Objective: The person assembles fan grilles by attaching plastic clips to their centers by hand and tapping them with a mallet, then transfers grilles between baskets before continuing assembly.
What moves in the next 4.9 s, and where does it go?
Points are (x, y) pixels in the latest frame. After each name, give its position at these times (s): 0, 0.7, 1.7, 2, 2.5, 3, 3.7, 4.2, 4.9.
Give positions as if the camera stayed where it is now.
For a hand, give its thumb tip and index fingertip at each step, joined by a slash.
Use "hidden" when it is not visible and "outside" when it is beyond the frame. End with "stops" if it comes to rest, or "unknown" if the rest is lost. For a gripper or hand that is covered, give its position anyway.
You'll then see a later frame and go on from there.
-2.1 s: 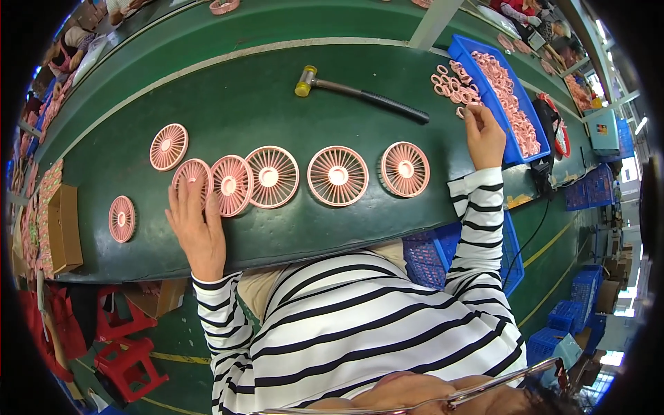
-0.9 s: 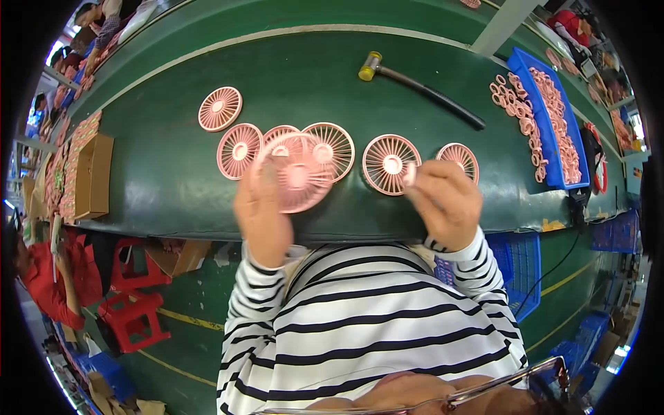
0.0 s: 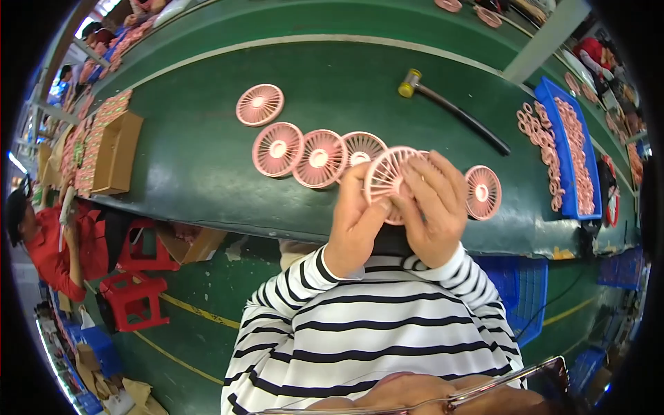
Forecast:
pink fan grille: (397, 185) (240, 161) (220, 154) stops
pink fan grille: (259, 105) (259, 105) (259, 101) (253, 105) (325, 146) (373, 176) (393, 188) (398, 192) (402, 191)
pink plastic ring clip: hidden hidden (513, 152) (516, 151) (493, 173) (495, 173) (497, 173) (501, 173) (504, 169)
left hand: (382, 199)/(383, 168) (254, 164)/(233, 144) (255, 102)/(237, 88) (245, 102)/(223, 83) (308, 148)/(296, 140) (356, 180)/(342, 161) (371, 196)/(356, 165) (380, 202)/(368, 178) (381, 201)/(371, 185)
right hand: (402, 191)/(410, 174) (470, 183)/(470, 168) (516, 149)/(517, 153) (515, 153)/(520, 157) (502, 155)/(507, 160) (489, 167)/(501, 175) (497, 175)/(499, 169) (505, 169)/(509, 171) (502, 176)/(506, 176)

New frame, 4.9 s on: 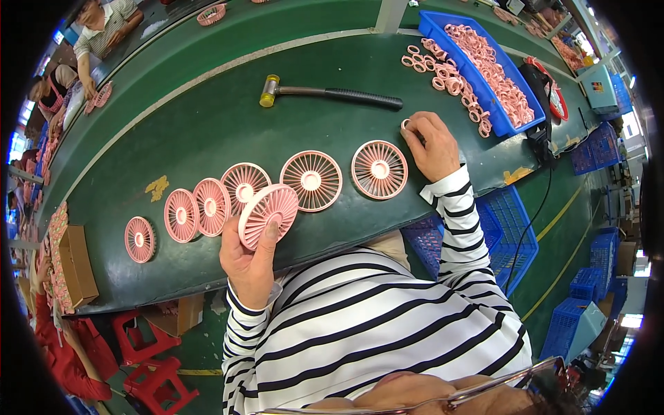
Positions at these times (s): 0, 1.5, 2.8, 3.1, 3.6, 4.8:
yellow-headed mallet: (326, 92) (326, 92) (326, 92) (323, 92) (361, 61) (418, 176)
pink fan grille: (269, 216) (288, 217) (190, 232) (110, 255) (120, 257) (120, 257)
pink plastic ring clip: (406, 124) (303, 222) hidden hidden hidden hidden
left hand: (271, 225)/(259, 213) (261, 224)/(272, 207) (192, 237)/(165, 223) (116, 255)/(105, 250) (180, 223)/(166, 204) (374, 195)/(359, 113)
right hand: (405, 133)/(411, 130) (309, 234)/(311, 227) (347, 159)/(336, 136) (362, 103)/(360, 82) (397, 102)/(397, 92) (449, 206)/(445, 181)

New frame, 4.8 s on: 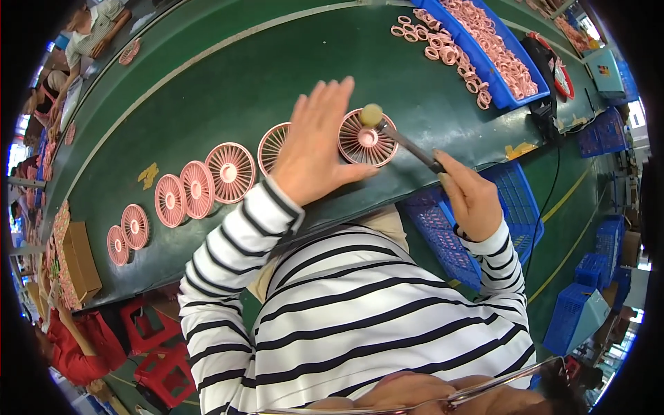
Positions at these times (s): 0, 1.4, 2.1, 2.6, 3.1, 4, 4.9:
yellow-headed mallet: (410, 146) (406, 136) (295, 209) (265, 188) (255, 156) (281, 131) (284, 193)
pink fan grille: (197, 189) (197, 189) (197, 194) (224, 194) (227, 192) (211, 192) (242, 190)
pink fan grille: (229, 172) (256, 172) (263, 132) stops
left hand: (364, 167)/(342, 81) (273, 197)/(237, 124) (224, 213)/(188, 149) (259, 214)/(193, 148) (259, 216)/(191, 154) (218, 195)/(214, 183) (266, 209)/(222, 166)
right hand: (446, 179)/(440, 152) (404, 187)/(387, 155) (349, 212)/(330, 188) (328, 198)/(305, 175) (319, 180)/(295, 151) (324, 161)/(319, 152) (332, 209)/(323, 186)

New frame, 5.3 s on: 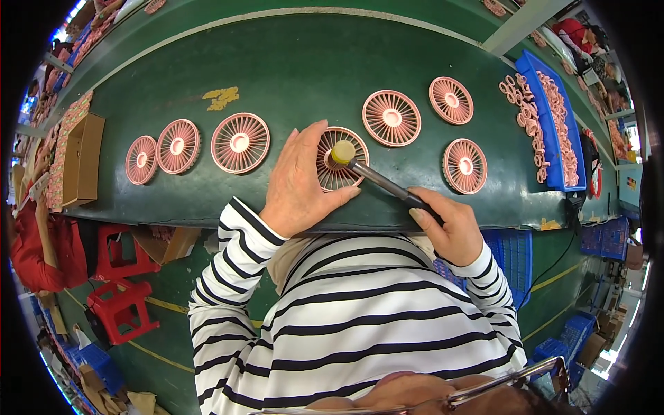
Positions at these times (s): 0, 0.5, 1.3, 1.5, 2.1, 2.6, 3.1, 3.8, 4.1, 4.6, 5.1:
yellow-headed mallet: (382, 182) (378, 176) (371, 181) (391, 152) (342, 185) (362, 150) (341, 166) (322, 178) (324, 158) (282, 186) (475, 123)
pink fan grille: (177, 146) (177, 146) (177, 146) (177, 146) (177, 146) (246, 164) (273, 174) (302, 123) stops
pink fan grille: (141, 160) (141, 160) (141, 160) (141, 160) (141, 160) (141, 160) (141, 160) (175, 158) (237, 182) (242, 178) (234, 160)
pink fan grille: (240, 142) (240, 142) (251, 149) (299, 176) (304, 177) (295, 74) stops
pink fan grille: (336, 160) (335, 159) (372, 106) stops
left hand: (349, 188)/(326, 123) (348, 188)/(325, 121) (269, 163)/(251, 128) (309, 198)/(295, 146) (304, 201)/(260, 131) (259, 183)/(235, 137) (300, 201)/(249, 132) (187, 167)/(173, 145) (262, 203)/(220, 151) (261, 197)/(218, 151) (341, 162)/(348, 109)
right hand: (416, 214)/(416, 192) (413, 209)/(414, 189) (406, 210)/(405, 190) (423, 192)/(421, 172) (384, 209)/(378, 181) (393, 183)/(392, 161) (381, 201)/(369, 167) (364, 201)/(358, 180) (363, 197)/(346, 167) (333, 201)/(325, 180) (482, 164)/(477, 149)

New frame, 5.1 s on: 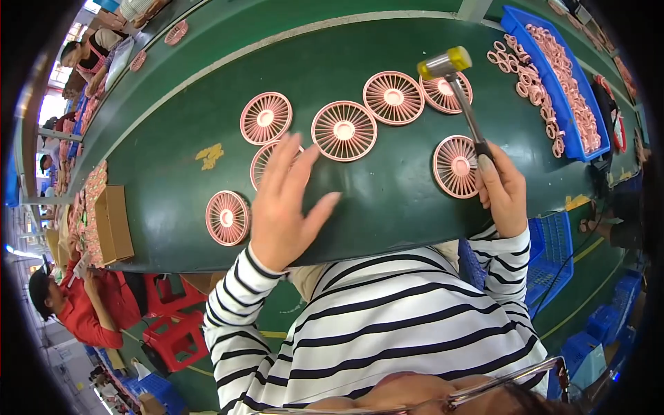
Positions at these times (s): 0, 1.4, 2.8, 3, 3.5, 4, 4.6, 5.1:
yellow-headed mallet: (467, 112) (419, 156) stops
pink fan grille: (343, 131) (368, 202) (377, 210) (386, 236) (382, 233) (380, 230) (370, 206) (367, 203)
pink plastic ring clip: hidden (391, 207) (377, 206) hidden hidden hidden hidden hidden
left hand: (325, 195)/(313, 146) (335, 197)/(347, 181) (358, 208)/(367, 192) (375, 228)/(386, 214) (382, 230)/(382, 211) (378, 228)/(377, 209) (367, 223)/(361, 201) (362, 223)/(372, 201)
right hand: (481, 161)/(474, 142) (389, 224)/(396, 215) (381, 218)/(384, 196) (387, 248)/(388, 225) (383, 250)/(383, 227) (379, 247)/(377, 219) (405, 209)/(402, 189) (418, 194)/(417, 180)

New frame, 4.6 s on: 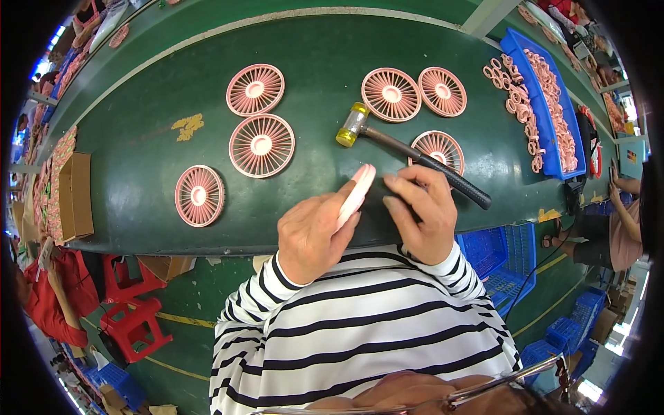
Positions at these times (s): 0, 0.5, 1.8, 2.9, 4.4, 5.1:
yellow-headed mallet: (410, 150) (410, 150) (414, 217) (419, 175) stops
pink fan grille: (356, 196) (352, 193) (353, 198) (354, 200) (354, 200) (362, 253)
left hand: (351, 213)/(351, 188) (345, 214)/(360, 190) (359, 232)/(341, 166) (350, 208)/(364, 199) (342, 202)/(338, 180) (363, 241)/(372, 228)
right hand: (391, 202)/(392, 181) (405, 189)/(407, 175) (440, 239)/(431, 216) (366, 221)/(370, 211) (361, 213)/(364, 208) (371, 269)/(366, 255)

